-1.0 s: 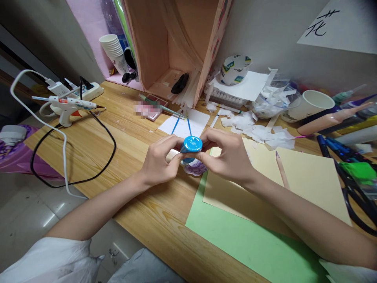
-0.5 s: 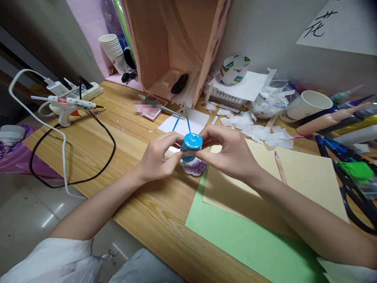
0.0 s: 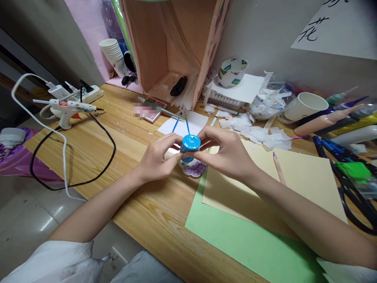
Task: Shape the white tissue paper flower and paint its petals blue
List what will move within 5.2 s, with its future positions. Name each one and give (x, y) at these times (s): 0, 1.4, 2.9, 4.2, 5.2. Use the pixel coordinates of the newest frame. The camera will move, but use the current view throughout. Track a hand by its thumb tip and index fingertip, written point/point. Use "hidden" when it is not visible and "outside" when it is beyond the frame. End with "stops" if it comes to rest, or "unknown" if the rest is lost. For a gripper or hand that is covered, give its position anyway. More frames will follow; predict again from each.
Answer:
right hand: (187, 152)/(196, 150) (187, 153)/(194, 145) (198, 153)/(197, 151) stops

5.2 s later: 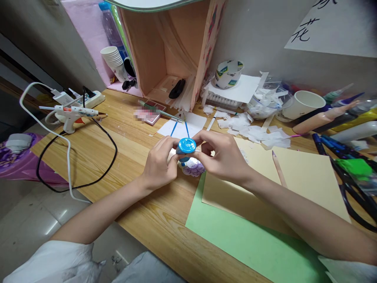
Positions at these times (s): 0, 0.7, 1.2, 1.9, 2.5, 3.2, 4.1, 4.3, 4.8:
blue paint squeeze bottle: (186, 149) (189, 148) (190, 142) (192, 146) (190, 149) stops
left hand: (174, 154)/(182, 150) (182, 153)/(186, 149) (194, 158)/(189, 144) (191, 158)/(189, 149) (184, 158)/(188, 156) (188, 158)/(185, 152) (182, 157)/(183, 157) (181, 158)/(183, 157) (178, 157)/(183, 158)
right hand: (196, 152)/(192, 151) (193, 153)/(194, 149) (191, 148)/(196, 143) (187, 160)/(191, 143) (182, 161)/(195, 148) (184, 159)/(191, 149) (187, 156)/(189, 151) (183, 156)/(187, 152) (184, 157)/(187, 152)

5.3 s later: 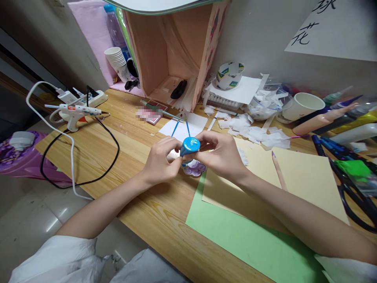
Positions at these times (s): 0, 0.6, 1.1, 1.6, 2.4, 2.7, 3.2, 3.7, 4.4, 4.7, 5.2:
blue paint squeeze bottle: (190, 148) (190, 148) (191, 147) (193, 143) (199, 133) (210, 124) (281, 93) (334, 106) (307, 113) (303, 113) (303, 117)
white paint squeeze bottle: (356, 134) (356, 134) (356, 134) (356, 134) (356, 134) (356, 134) (356, 134) (356, 134) (356, 134) (369, 124) (364, 137)
left hand: (179, 156)/(183, 156) (184, 156)/(183, 156) (186, 153)/(184, 153) (191, 151)/(187, 150) (201, 131)/(206, 141) (214, 112)/(217, 129) (306, 75)/(278, 68) outside/(344, 85) (318, 102)/(309, 107) (316, 109)/(308, 101) (254, 119)/(249, 119)
right hand: (185, 155)/(187, 150) (185, 156)/(189, 150) (185, 155)/(192, 146) (188, 148)/(190, 134) (202, 125)/(194, 118) (217, 109)/(207, 113) (280, 91)/(282, 86) (337, 105)/(312, 125) (368, 129)/outside (355, 126)/(360, 126) (368, 156)/(346, 128)

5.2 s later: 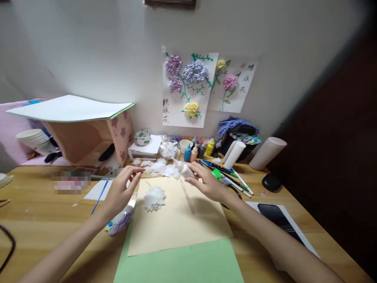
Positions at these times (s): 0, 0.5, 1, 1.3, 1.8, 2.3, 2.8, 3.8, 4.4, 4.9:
white paint squeeze bottle: (184, 170) (113, 198) (99, 204) (99, 206) (101, 208) (100, 209) (101, 209) (107, 194) (108, 193) (134, 169)
left hand: (141, 174)/(145, 172) (109, 210)/(113, 205) (108, 213)/(109, 211) (107, 213)/(105, 217) (106, 213)/(104, 223) (105, 213)/(100, 225) (104, 214)/(101, 223) (83, 194)/(100, 190) (99, 196)/(110, 200) (140, 178)/(139, 166)
right hand: (186, 179)/(180, 167) (100, 210)/(114, 202) (84, 217)/(102, 202) (84, 220)/(104, 205) (87, 220)/(107, 208) (88, 220)/(106, 210) (94, 218)/(106, 211) (105, 186)/(114, 189) (107, 182)/(114, 188) (140, 163)/(137, 165)

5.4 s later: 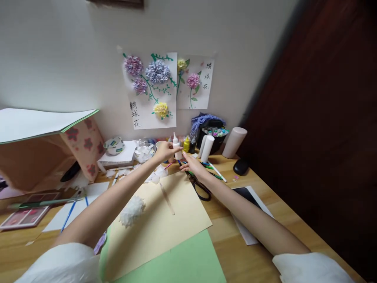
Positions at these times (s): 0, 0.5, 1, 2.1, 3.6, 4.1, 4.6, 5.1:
white paint squeeze bottle: (177, 148) (190, 144) (189, 149) (190, 155) stops
thin blue paintbrush: (87, 200) (87, 200) (87, 200) (87, 200) (87, 200) (87, 200) (86, 208) (87, 208)
left hand: (184, 148)/(175, 153) (193, 147)/(189, 146) (194, 154)/(189, 152) (73, 222)/(73, 225) (81, 219)/(83, 224) stops
right hand: (181, 153)/(179, 157) (198, 159)/(197, 164) (197, 170)/(194, 176) (100, 208)/(101, 213) (109, 189)/(109, 190) (98, 195)/(91, 198) (96, 199)/(91, 200) (98, 199)/(92, 199)

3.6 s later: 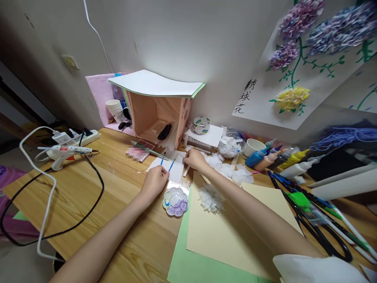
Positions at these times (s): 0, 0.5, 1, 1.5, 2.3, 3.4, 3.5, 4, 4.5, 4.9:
thin blue paintbrush: (172, 164) (172, 164) (171, 166) (171, 166) hidden (182, 184) (197, 179) (183, 192) stops
left hand: (167, 173)/(167, 177) (168, 172)/(168, 176) (168, 172)/(168, 176) (168, 172)/(167, 177) (164, 175)/(158, 180) (180, 177)/(174, 185) (172, 174)/(167, 183) (171, 190)/(166, 193) (171, 191)/(169, 194) (171, 191)/(169, 194)
right hand: (187, 160)/(186, 160) (181, 161)/(174, 159) (179, 163)/(173, 161) (179, 163)/(173, 160) (186, 157)/(181, 150) (189, 182)/(184, 185) (195, 179)/(189, 179) (185, 193)/(180, 197) stops

